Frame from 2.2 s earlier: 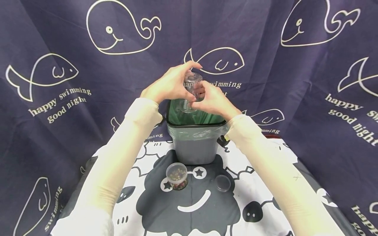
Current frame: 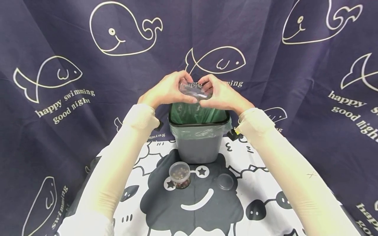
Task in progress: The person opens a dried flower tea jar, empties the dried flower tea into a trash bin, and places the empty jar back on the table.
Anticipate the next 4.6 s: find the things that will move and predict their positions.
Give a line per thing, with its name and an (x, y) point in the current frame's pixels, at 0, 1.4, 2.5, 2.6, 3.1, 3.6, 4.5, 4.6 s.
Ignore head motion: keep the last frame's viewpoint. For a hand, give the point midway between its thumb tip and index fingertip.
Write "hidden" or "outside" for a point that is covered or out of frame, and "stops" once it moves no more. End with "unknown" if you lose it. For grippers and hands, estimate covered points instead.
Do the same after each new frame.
tall clear plastic jar: (196, 90) (196, 86) (206, 160) (207, 163) (213, 174) stops
left hand: (197, 92) (202, 93) (213, 164) (213, 167) (219, 177) stops
right hand: (204, 93) (219, 94) (226, 176) (224, 179) (226, 181) stops

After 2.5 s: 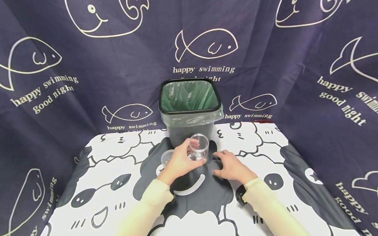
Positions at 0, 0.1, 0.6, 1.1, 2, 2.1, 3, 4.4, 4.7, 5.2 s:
tall clear plastic jar: (198, 148) (199, 151) (205, 161) (205, 162) (204, 162) (204, 162) hidden (205, 160) (205, 160) hidden
short wide clear jar: (168, 163) (168, 163) (168, 163) (168, 163) (168, 163) (168, 163) (168, 163) (166, 163) (160, 156) (155, 144)
wide translucent jar lid: (168, 157) (168, 157) (168, 157) (168, 157) (168, 157) (168, 157) (168, 157) (166, 157) (163, 151) (165, 138)
left hand: (205, 152) (205, 154) (211, 164) (210, 165) (209, 164) (209, 163) (162, 152) (172, 165) (167, 158) (165, 145)
right hand: (217, 163) (216, 165) (218, 167) (220, 167) (220, 167) (220, 166) (186, 149) (169, 159) (165, 151) (165, 136)

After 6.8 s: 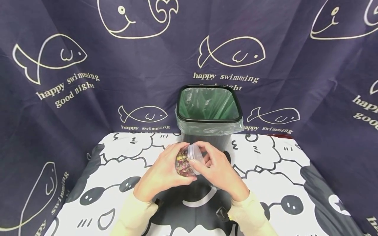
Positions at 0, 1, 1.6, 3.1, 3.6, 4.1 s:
right hand: (195, 154) (193, 158) (193, 162) (201, 158) (199, 158) (198, 160)

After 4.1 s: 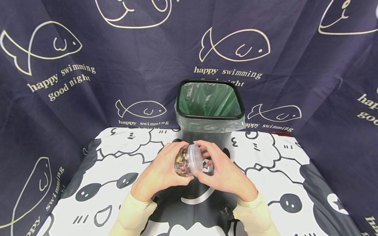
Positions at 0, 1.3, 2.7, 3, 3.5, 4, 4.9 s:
right hand: (198, 158) (203, 165) (202, 156) (202, 158) (200, 159) (199, 158) (201, 162)

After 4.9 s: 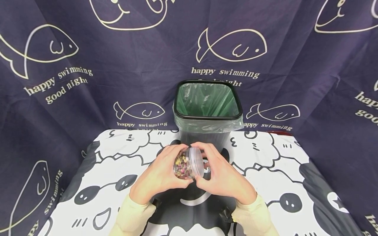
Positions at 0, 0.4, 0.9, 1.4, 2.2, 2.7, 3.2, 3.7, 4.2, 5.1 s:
short wide clear jar: (184, 164) (184, 164) (185, 164) (182, 160) (162, 148) (163, 148) (165, 149) stops
wide translucent jar lid: (197, 162) (197, 163) (199, 163) (200, 161) (196, 158) (186, 164) (180, 171) stops
left hand: (192, 166) (193, 166) (193, 166) (189, 161) (168, 148) (168, 148) (170, 149) (172, 151) stops
right hand: (198, 162) (200, 165) (202, 165) (203, 163) (196, 157) (187, 163) (184, 171) (184, 173) stops

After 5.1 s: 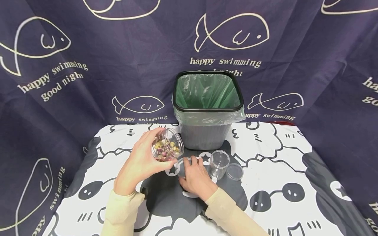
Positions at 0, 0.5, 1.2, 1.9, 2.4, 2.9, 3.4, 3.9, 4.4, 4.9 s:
short wide clear jar: (167, 146) (167, 146) (168, 140) (176, 119) (184, 93) (191, 78) (194, 78) (196, 77) (198, 74) (200, 73)
wide translucent jar lid: (182, 167) (184, 168) (185, 168) (187, 176) stops
left hand: (173, 146) (173, 146) (175, 141) (183, 120) (192, 92) (197, 81) (198, 79) (200, 80) (201, 79) (202, 75)
right hand: (186, 169) (185, 170) (184, 167) (189, 163) (188, 165) (192, 165) (208, 114) (216, 69) (203, 72) (202, 73)

